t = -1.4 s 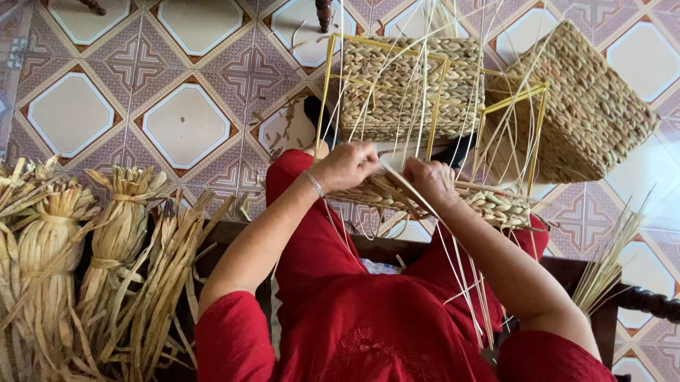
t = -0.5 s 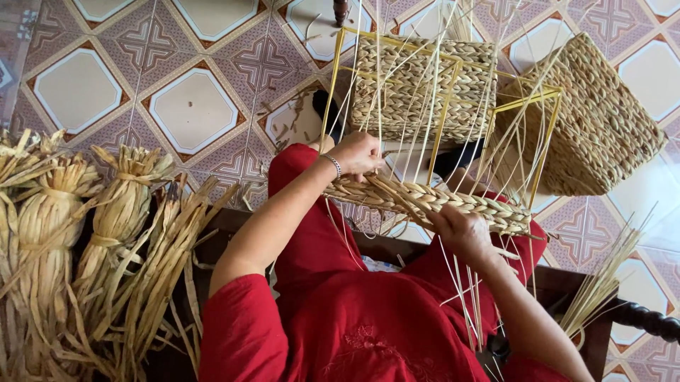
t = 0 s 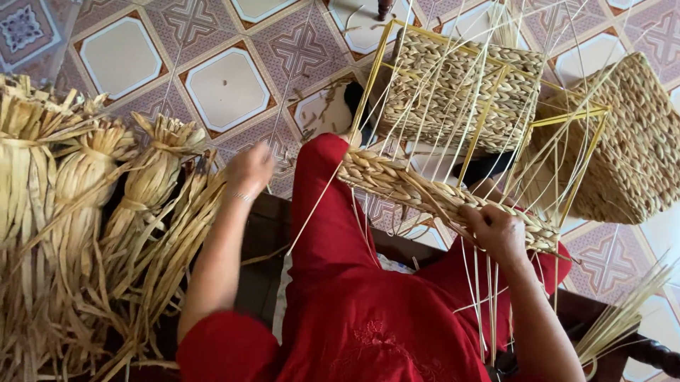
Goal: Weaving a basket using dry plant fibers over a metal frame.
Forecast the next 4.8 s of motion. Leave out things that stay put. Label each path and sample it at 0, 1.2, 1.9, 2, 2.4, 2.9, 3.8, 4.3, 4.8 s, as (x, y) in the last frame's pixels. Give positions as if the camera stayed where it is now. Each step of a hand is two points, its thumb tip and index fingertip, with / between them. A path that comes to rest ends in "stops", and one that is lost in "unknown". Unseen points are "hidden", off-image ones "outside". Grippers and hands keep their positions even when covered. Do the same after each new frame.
long dried plant fiber strand: hidden (434, 197) (442, 208) (448, 208) (479, 205) (467, 201) (453, 181) (515, 167) (494, 201)
left hand: (273, 158)/(266, 157) (403, 176)/(399, 174) (403, 165)/(398, 162) (403, 167)/(400, 161) (399, 169)/(401, 166) (406, 152)/(419, 114) (407, 172)/(421, 167) (422, 186)/(407, 178) (419, 173)/(412, 169)
right hand: (465, 210)/(473, 223) (430, 175)/(416, 171) (449, 174)/(454, 174) (430, 171)/(431, 171) (408, 165)/(419, 173) (500, 231)/(506, 214) (456, 191)/(459, 191) (462, 170)/(482, 174) (431, 178)/(451, 177)

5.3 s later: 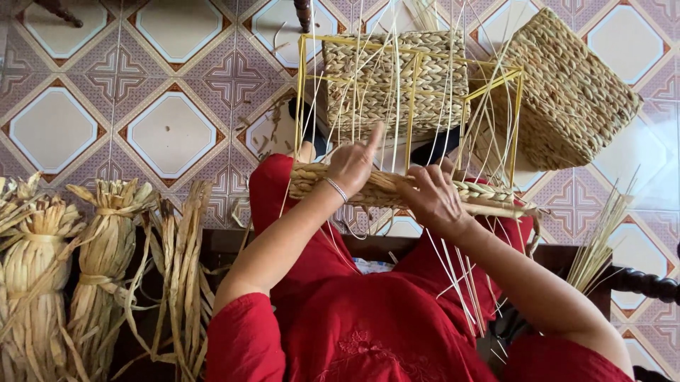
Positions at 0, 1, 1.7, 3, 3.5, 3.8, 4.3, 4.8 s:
long dried plant fiber strand: (446, 199) (468, 152) (448, 184) (449, 177) (455, 150) (462, 153) (455, 186) (466, 194)
left hand: (368, 147)/(375, 121) (388, 167)/(382, 164) (384, 162)/(382, 152) (377, 170)/(390, 166) (399, 194)/(388, 178) (394, 166)/(390, 164) (388, 161)/(379, 156) (394, 161)/(390, 153)
right hand: (394, 194)/(398, 180) (428, 164)/(460, 166) (401, 175)/(422, 172) (415, 200)/(422, 190) (424, 146)/(430, 148) (416, 170)/(423, 163) (403, 181)/(417, 174) (497, 211)/(501, 205)

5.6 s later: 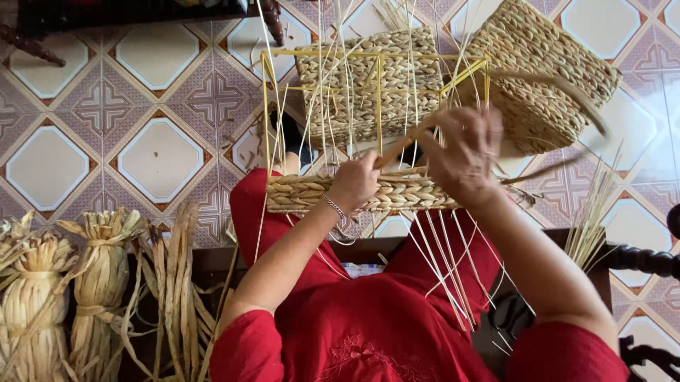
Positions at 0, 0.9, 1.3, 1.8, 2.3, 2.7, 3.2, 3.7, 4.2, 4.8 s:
partly woven basket on a yellow metal frame: (376, 142) (374, 148) (373, 151) (368, 148) (365, 149) (364, 146) (362, 146) (367, 146) stops
long dried plant fiber strand: (467, 101) (391, 125) (406, 137) (419, 155) (439, 164) (454, 206) (456, 197) (453, 200) (437, 162) (443, 189)
left hand: (376, 172)/(377, 164) (373, 169)/(370, 166) (385, 174)/(373, 180) (377, 168)/(367, 160) (373, 169)/(364, 156) (373, 169)/(361, 144) (389, 169)/(381, 174) (379, 193)/(381, 183) (390, 167)/(387, 170) (384, 168)/(381, 166)
right hand: (421, 125)/(415, 132) (399, 149)/(399, 149) (425, 174)/(421, 174) (458, 188)/(446, 202) (485, 208)/(474, 208) (521, 220)/(517, 215) (424, 212)/(428, 203) (416, 150)/(410, 145) (419, 169)/(443, 173) (399, 182)/(414, 175)

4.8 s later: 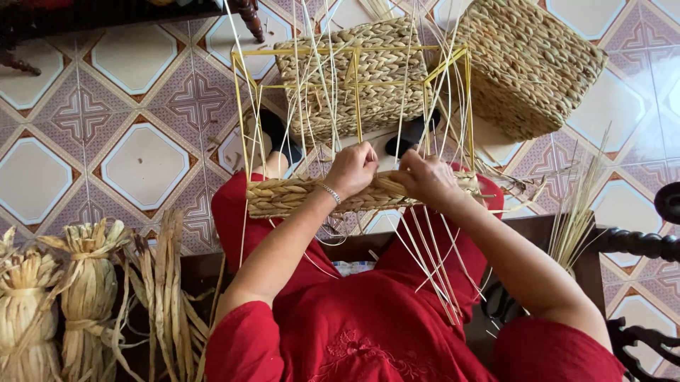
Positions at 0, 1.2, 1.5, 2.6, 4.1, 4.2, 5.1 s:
partly woven basket on a yellow metal frame: (357, 136) (348, 142) (352, 138) (348, 143) (345, 145) (345, 145) (342, 139)
long dried plant fiber strand: (436, 180) (433, 163) (442, 169) (464, 180) (450, 173) stops
left hand: (376, 162)/(372, 160) (388, 168)/(383, 172) (387, 175)/(386, 167) (373, 137)/(374, 170) (393, 177)/(401, 174) (395, 187)/(399, 177) (401, 177)/(394, 179)
right hand: (391, 175)/(406, 168) (420, 164)/(450, 166) (404, 171)/(415, 169) (503, 186)/(514, 199) (428, 164)/(419, 164) (410, 160)/(417, 161) (402, 176)/(424, 163)

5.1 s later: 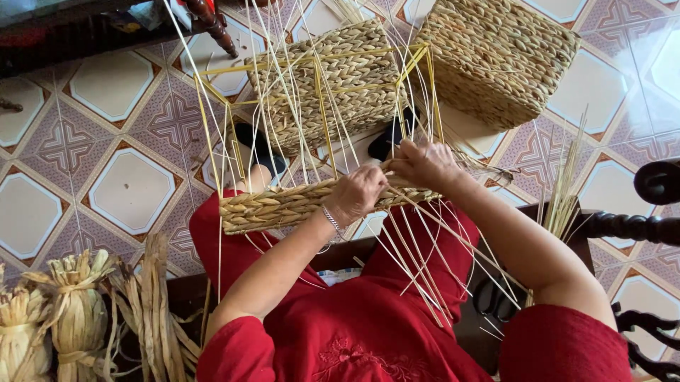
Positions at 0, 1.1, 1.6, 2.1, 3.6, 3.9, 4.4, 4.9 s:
partly woven basket on a yellow metal frame: (324, 144) (324, 149) (319, 149) (318, 148) (316, 157) (317, 155) (315, 148) (316, 147)
long dried plant fiber strand: (436, 168) (441, 172) (437, 163) (437, 152) (473, 162) (466, 181) (463, 172) (446, 190)
left hand: (385, 177)/(378, 179) (387, 175)/(394, 168) (406, 178)/(389, 182) (407, 180)/(389, 180) (373, 162)/(375, 172) (348, 137)/(367, 162) (384, 177)/(378, 174) (382, 164)/(377, 134)
right hand: (387, 175)/(407, 160) (424, 172)/(436, 173) (431, 160)/(436, 161) (454, 155)/(458, 149) (514, 149)/(527, 154) (517, 183)/(519, 187) (393, 179)/(402, 169) (420, 177)/(423, 176)

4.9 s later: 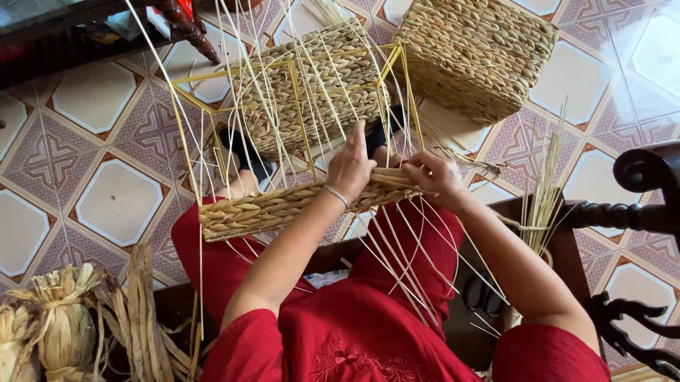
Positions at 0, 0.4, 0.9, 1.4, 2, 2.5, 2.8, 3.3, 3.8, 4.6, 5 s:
partly woven basket on a yellow metal frame: (303, 146) (302, 148) (303, 147) (301, 152) (300, 147) (296, 148) (314, 147) (316, 150) (332, 133) (329, 128) (322, 142)
long dried plant fiber strand: (436, 183) (437, 185) (432, 189) (428, 187) (427, 168) (421, 173) (415, 181) (408, 197) (423, 183) (419, 178) (414, 187)
long dried plant fiber strand: hidden hidden hidden hidden hidden hidden hidden hidden hidden (156, 357) (194, 321)
left hand: (371, 159)/(364, 130) (377, 161)/(384, 164) (398, 183)/(384, 177) (383, 165)/(380, 164) (385, 177)/(380, 170) (377, 156)/(373, 149) (317, 165)/(317, 151) (212, 188)/(213, 189) (179, 207)/(171, 203) (148, 278)/(141, 283) (202, 242)/(206, 235)
right hand: (408, 171)/(412, 169) (402, 190)/(412, 182) (396, 161)/(408, 155) (423, 111)/(430, 111) (381, 172)/(401, 157) (399, 170)/(413, 161) (418, 171)/(431, 169) (418, 185)/(430, 185) (430, 169)/(438, 172) (431, 167)/(440, 171) (421, 172)/(429, 171)

